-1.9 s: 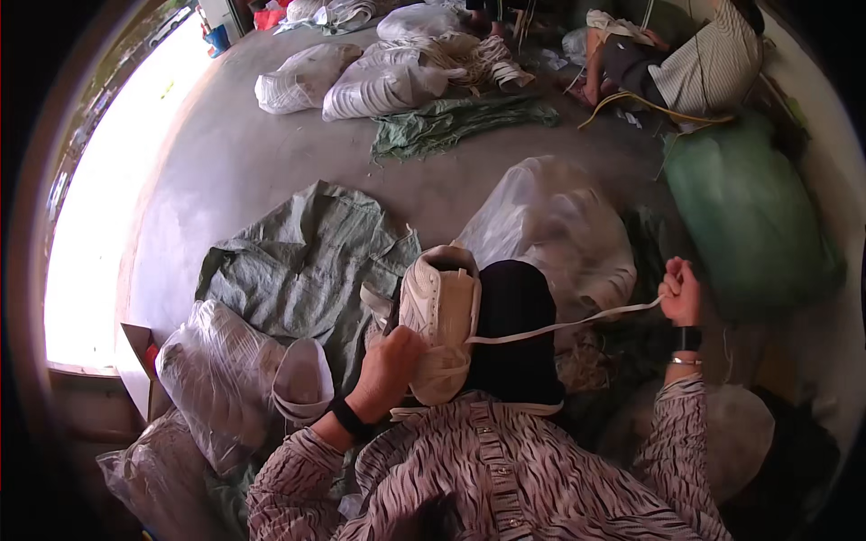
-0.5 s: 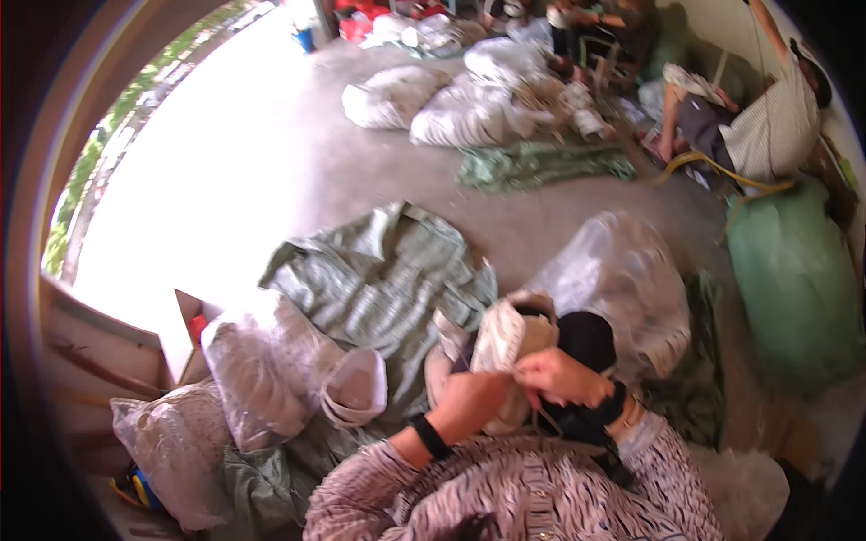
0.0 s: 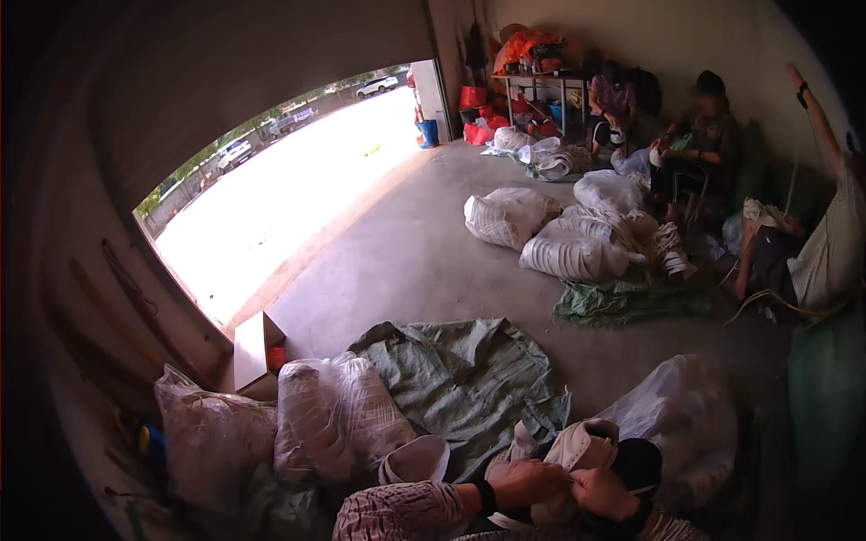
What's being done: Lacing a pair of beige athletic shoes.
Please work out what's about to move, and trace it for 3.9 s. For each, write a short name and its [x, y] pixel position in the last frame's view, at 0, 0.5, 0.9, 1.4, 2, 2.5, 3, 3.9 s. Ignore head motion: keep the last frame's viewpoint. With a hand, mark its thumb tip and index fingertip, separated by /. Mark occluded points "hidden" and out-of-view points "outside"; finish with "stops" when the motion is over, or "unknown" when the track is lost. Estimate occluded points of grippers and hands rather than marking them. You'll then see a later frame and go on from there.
beige shoelace: [570, 477] [576, 480] [583, 482] [592, 486] [598, 495] [694, 422] [719, 451] [591, 474]
left hand: [549, 488]/[551, 480] [566, 483]/[579, 473] [559, 483]/[568, 480] [599, 429]/[602, 426] [600, 445]/[605, 434] [556, 505]/[581, 460] [637, 475]/[637, 484] [560, 494]/[565, 480]
right hand: [571, 482]/[570, 482] [571, 491]/[572, 484] [566, 480]/[558, 475] [619, 415]/[621, 420] [623, 412]/[604, 418] outside [617, 511]/[628, 482] [569, 492]/[566, 512]

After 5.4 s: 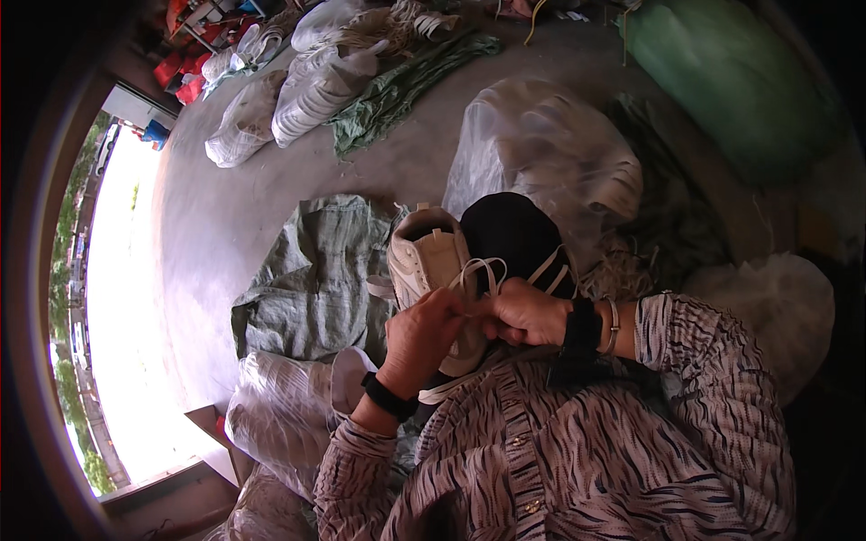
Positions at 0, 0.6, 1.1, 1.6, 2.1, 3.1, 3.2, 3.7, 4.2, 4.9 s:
beige athletic shoe: [434, 284] [437, 287] [437, 286] [435, 286] [434, 284] [441, 282] [439, 285] [444, 298] [423, 234] [439, 294]
beige shoelace: [479, 275] [469, 254] [458, 283] [458, 291] [469, 300] [464, 242] [460, 255] [435, 291] [460, 299] [480, 305]
left hand: [458, 319]/[455, 309] [466, 336]/[458, 326] [461, 324]/[460, 315] [455, 332]/[456, 313] [467, 331]/[462, 320] [469, 374]/[481, 352] [469, 373]/[481, 352] [419, 311]/[425, 299] [448, 308]/[446, 304] [267, 313]/[270, 317]
right hand: [464, 301]/[479, 324] [474, 227]/[486, 250] [482, 316]/[479, 312] [471, 322]/[461, 315] [477, 317]/[489, 308] [421, 172]/[444, 187] [406, 209]/[435, 222] [420, 258]/[442, 231] [454, 334]/[440, 303] [717, 206]/[713, 222]

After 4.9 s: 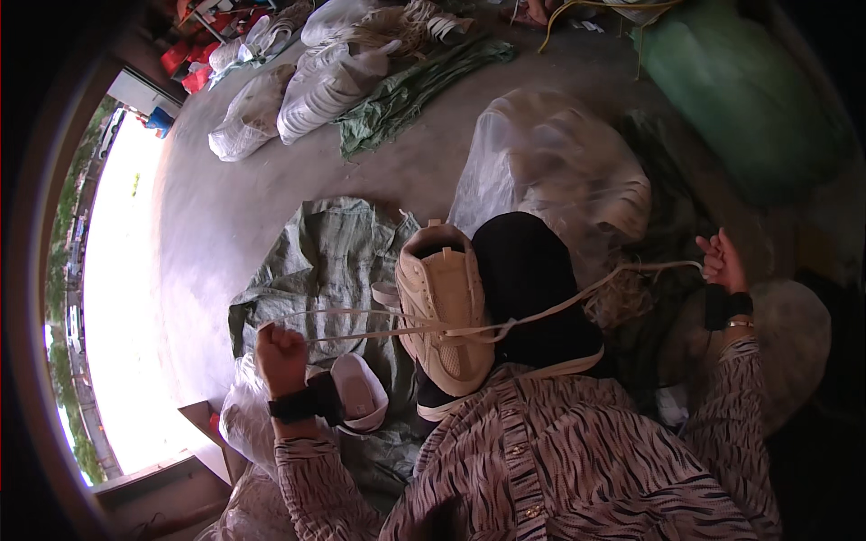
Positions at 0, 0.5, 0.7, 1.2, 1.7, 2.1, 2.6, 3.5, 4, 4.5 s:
beige athletic shoe: [445, 307] [445, 307] [445, 307] [444, 305] [449, 303] [450, 301] [447, 299] [457, 303] [465, 301] [469, 294]
beige shoelace: [487, 327] [452, 334] [447, 336] [462, 333] [462, 333] [461, 332] [458, 329] [495, 324] [491, 323] hidden
left hand: [266, 321]/[269, 325] [212, 414]/[225, 407] [308, 344]/[316, 346] [436, 338]/[433, 341] [429, 344]/[427, 352] [430, 339]/[431, 351] [427, 328]/[428, 341] [458, 298]/[466, 280] [472, 263]/[472, 253] [489, 274]/[486, 266]
right hand: [723, 229]/[718, 245] [676, 239]/[670, 245] [533, 270]/[518, 258] [495, 312]/[490, 312] [494, 310]/[498, 308] [488, 318]/[495, 312] [487, 318]/[486, 312] [481, 308]/[458, 293] [492, 313]/[483, 305] [488, 311]/[478, 296]

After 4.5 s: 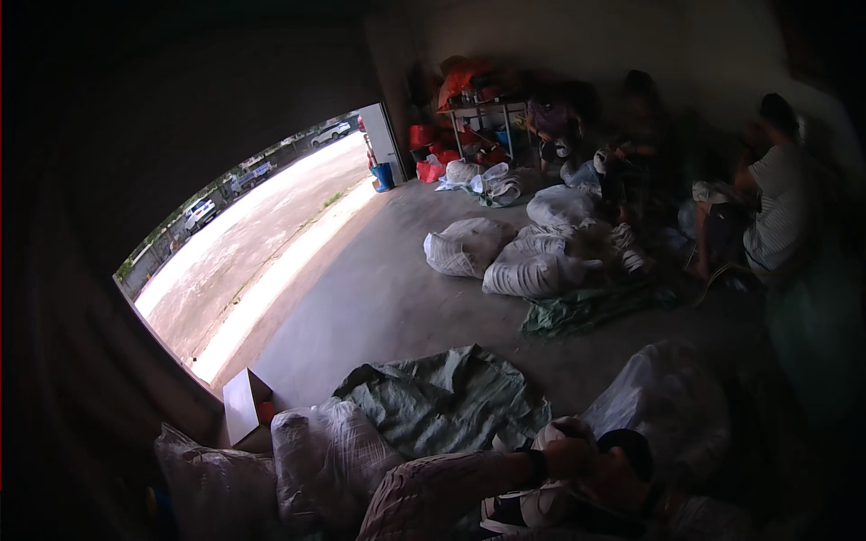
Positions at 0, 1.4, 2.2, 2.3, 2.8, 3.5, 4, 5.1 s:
beige athletic shoe: [555, 480] [546, 472] [539, 472] [540, 471] [540, 470] [551, 469] stops
beige shoelace: hidden [585, 500] [587, 506] [588, 505] [582, 504] [535, 479] [572, 478] [558, 478]
left hand: [583, 470]/[584, 463] [557, 475]/[559, 470] [566, 482]/[565, 478] [566, 482]/[566, 477] [544, 489]/[541, 487] [540, 447]/[537, 447] [380, 382]/[382, 393] [526, 454]/[535, 450]
right hand: [577, 487]/[576, 475] [578, 451]/[576, 443] [569, 461]/[567, 434] [570, 462]/[567, 436] [568, 464]/[564, 450] [538, 484]/[535, 487] [744, 440]/[738, 438] [587, 483]/[588, 478]

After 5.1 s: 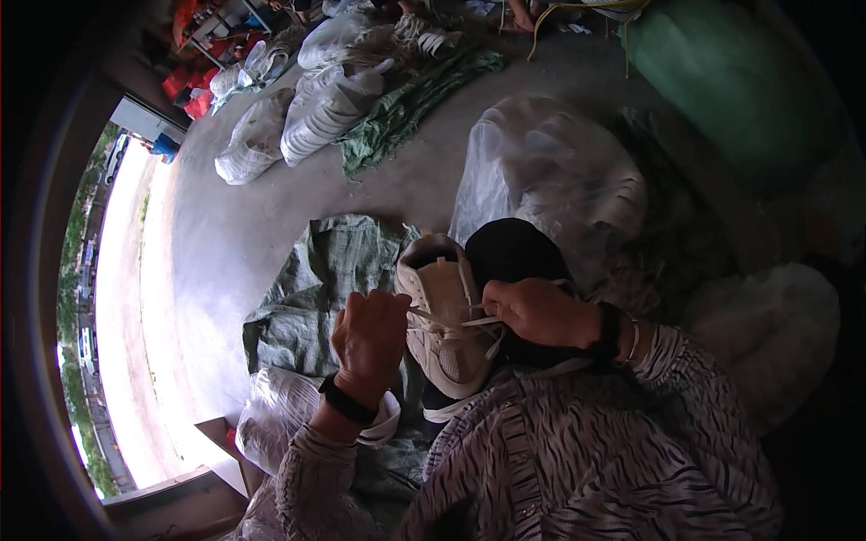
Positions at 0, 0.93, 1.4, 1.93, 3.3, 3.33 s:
beige shoelace: [453, 323] [446, 326] [423, 323] [422, 322] [462, 324] [462, 324]
left hand: [397, 317]/[402, 307] [402, 332]/[402, 337] [274, 302]/[276, 307] [243, 309]/[246, 320] [322, 345]/[328, 335] [329, 340]/[329, 326]
right hand: [492, 309]/[490, 302] [480, 343]/[482, 334] [502, 338]/[491, 326] [485, 332]/[479, 325] [606, 272]/[605, 267] [591, 270]/[586, 260]

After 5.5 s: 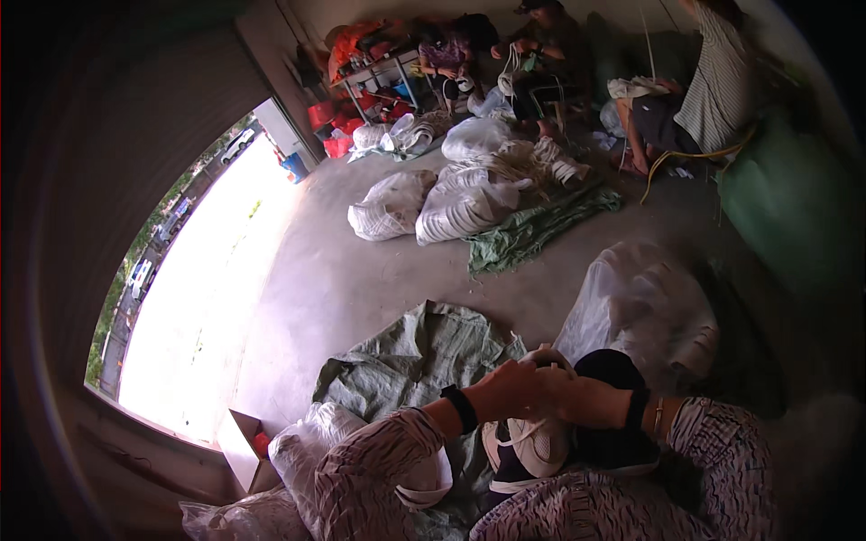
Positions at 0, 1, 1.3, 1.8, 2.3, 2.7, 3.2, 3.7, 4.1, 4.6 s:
beige shoelace: [520, 433] [511, 419] [547, 404] [559, 400] [565, 401] [566, 397] [566, 401] [531, 405] [550, 412] [524, 395]
left hand: [535, 407]/[564, 380] [519, 370]/[529, 366] [536, 388]/[541, 373] [370, 357]/[385, 355] [542, 421]/[544, 413] [526, 411]/[525, 410] [519, 415]/[514, 400] [505, 404]/[498, 399] [529, 400]/[526, 396] [433, 366]/[430, 367]
right hand: [556, 410]/[536, 399] [551, 411]/[555, 402] [594, 380]/[588, 393] [747, 299]/[744, 300] [595, 382]/[587, 378] [619, 376]/[623, 379] [655, 364]/[658, 367] [553, 421]/[560, 413] [570, 457]/[564, 455] [549, 437]/[564, 421]

